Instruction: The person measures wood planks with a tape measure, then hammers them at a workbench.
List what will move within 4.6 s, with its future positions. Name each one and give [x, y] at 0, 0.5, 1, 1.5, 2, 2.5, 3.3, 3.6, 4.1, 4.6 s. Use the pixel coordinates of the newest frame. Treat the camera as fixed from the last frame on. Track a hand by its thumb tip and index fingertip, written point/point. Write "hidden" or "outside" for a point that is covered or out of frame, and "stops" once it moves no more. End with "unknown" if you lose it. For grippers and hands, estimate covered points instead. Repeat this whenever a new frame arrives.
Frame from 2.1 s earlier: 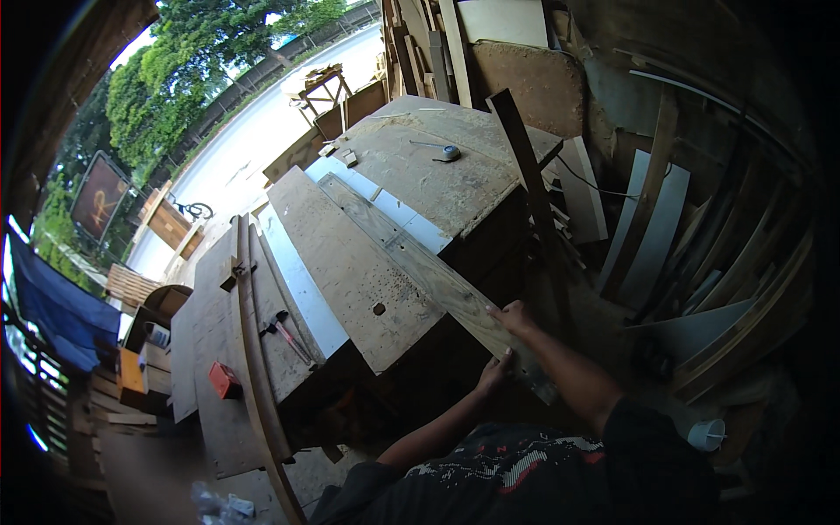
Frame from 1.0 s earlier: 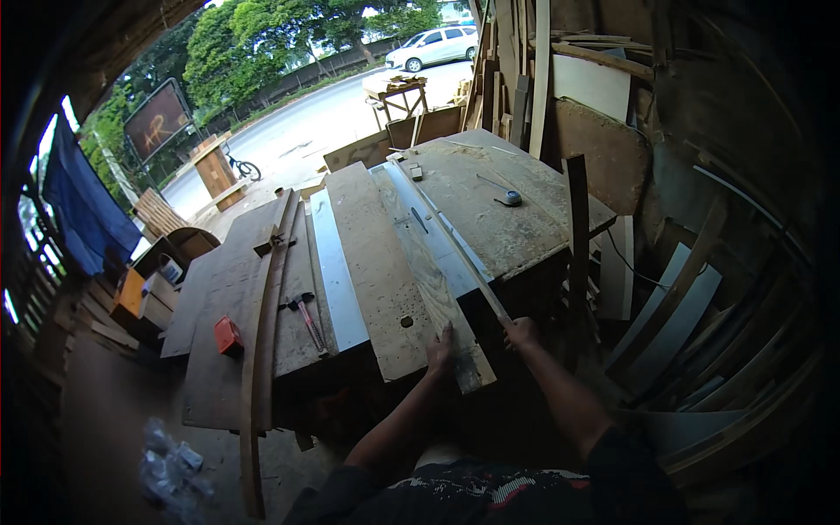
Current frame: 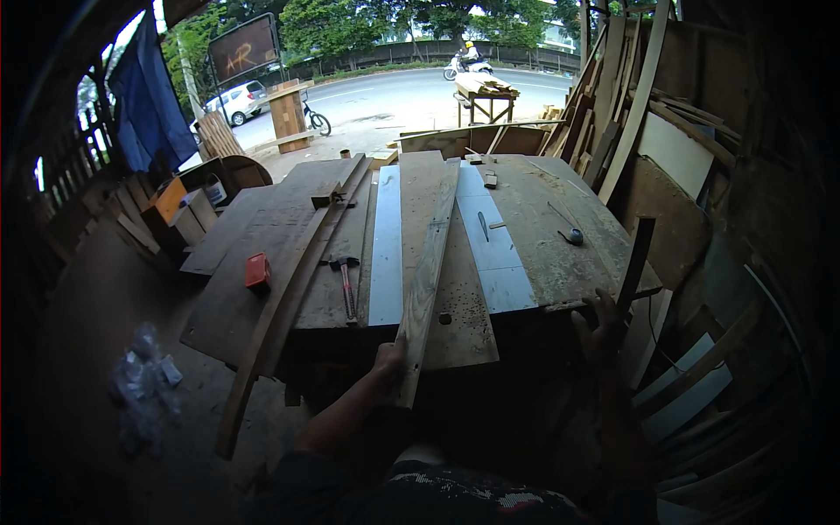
narrow grey weathered plank: [427, 269] [343, 250] [300, 256] [299, 260] [310, 275] stops
wide brown plank with knots: [626, 295] [626, 295] [621, 291] [621, 294] [680, 364] [718, 424] [628, 398] [620, 410] [581, 395] [569, 387]
left hand: [403, 332]/[411, 355] [328, 324]/[337, 344] [282, 324]/[286, 339] [274, 328]/[276, 341] [367, 285]/[365, 280] [616, 439]/[619, 423] [565, 323]/[586, 348] [554, 327]/[577, 341] [562, 354]/[584, 354] [533, 357]/[556, 365]
right hand: [577, 315]/[588, 302] [603, 382]/[611, 380] [621, 274]/[650, 267] [644, 275]/[653, 278] [711, 345]/[712, 342] [768, 229]/[771, 211] [599, 489]/[612, 475] [599, 504]/[616, 501] [577, 522]/outside [568, 524]/outside

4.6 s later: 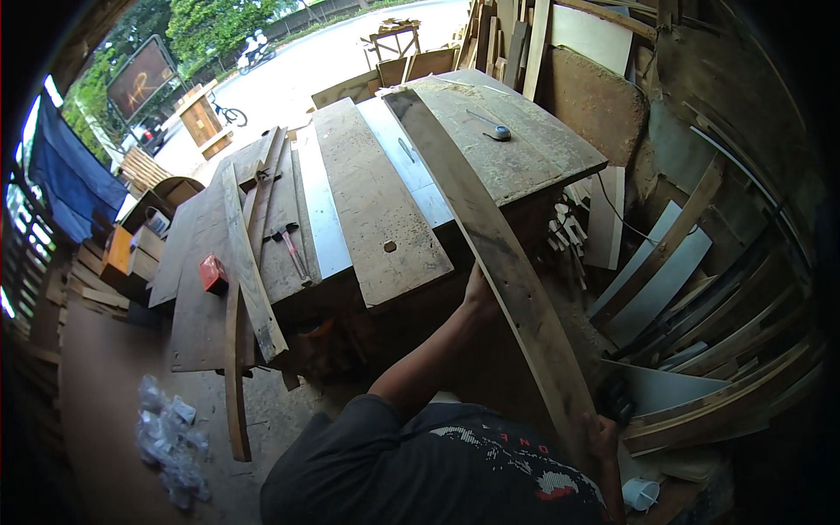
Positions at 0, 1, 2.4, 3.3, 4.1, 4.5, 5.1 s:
wide brown plank with knots: [505, 266] [496, 310] [485, 294] [479, 279] [473, 271] [467, 262] [454, 240]
left hand: [483, 256]/[512, 258] [470, 298]/[472, 303] [481, 267]/[480, 252] [472, 254]/[472, 236] [472, 282]/[458, 256] [462, 266]/[449, 242] unknown
right hand: [584, 417]/[593, 431] [571, 427]/[578, 439] [556, 403]/[565, 415] [540, 387]/[554, 395] [521, 353]/[538, 366] [510, 332]/[526, 350] [495, 306]/[513, 324]

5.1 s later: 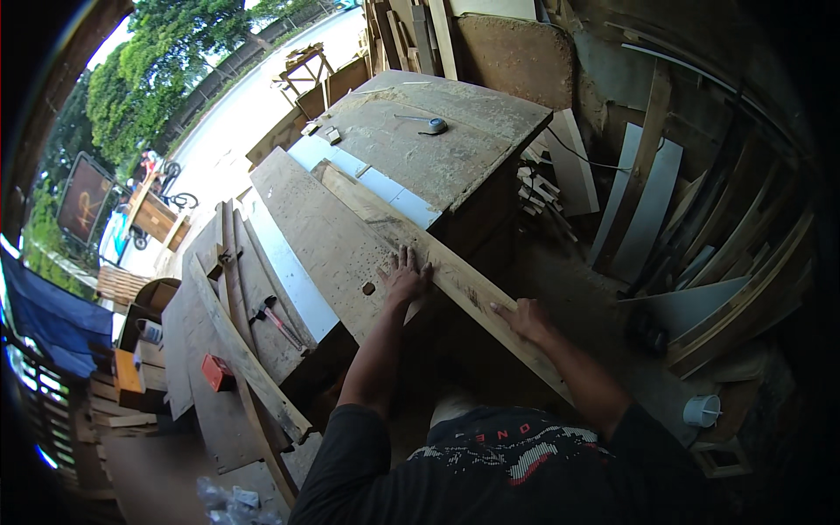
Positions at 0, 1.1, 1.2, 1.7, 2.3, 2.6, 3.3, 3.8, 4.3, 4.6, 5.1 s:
wide brown plank with knots: [430, 256] [405, 237] [400, 232] [389, 225] [371, 210] [362, 205] [476, 150] [641, 248] [519, 273] [500, 300] [493, 308]
right hand: [494, 307]/[519, 316] [447, 268]/[475, 280] [441, 264]/[468, 278] [423, 249]/[449, 261] [409, 238]/[432, 252] [404, 239]/[430, 245] [532, 272]/[544, 264] unknown

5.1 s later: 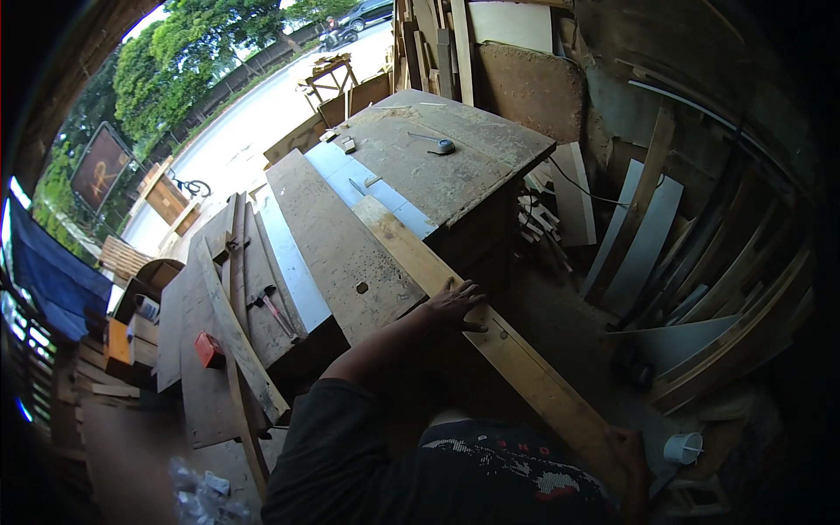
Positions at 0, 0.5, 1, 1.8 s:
wide brown plank with knots: [475, 319] [470, 312] [457, 302] [444, 287]
left hand: [484, 334]/[485, 297] [474, 321]/[477, 287] [461, 308]/[465, 277] [443, 291]/[446, 259]
right hand: [607, 434]/[610, 430] [598, 426]/[602, 423] [583, 412]/[587, 410] [562, 391]/[564, 391]

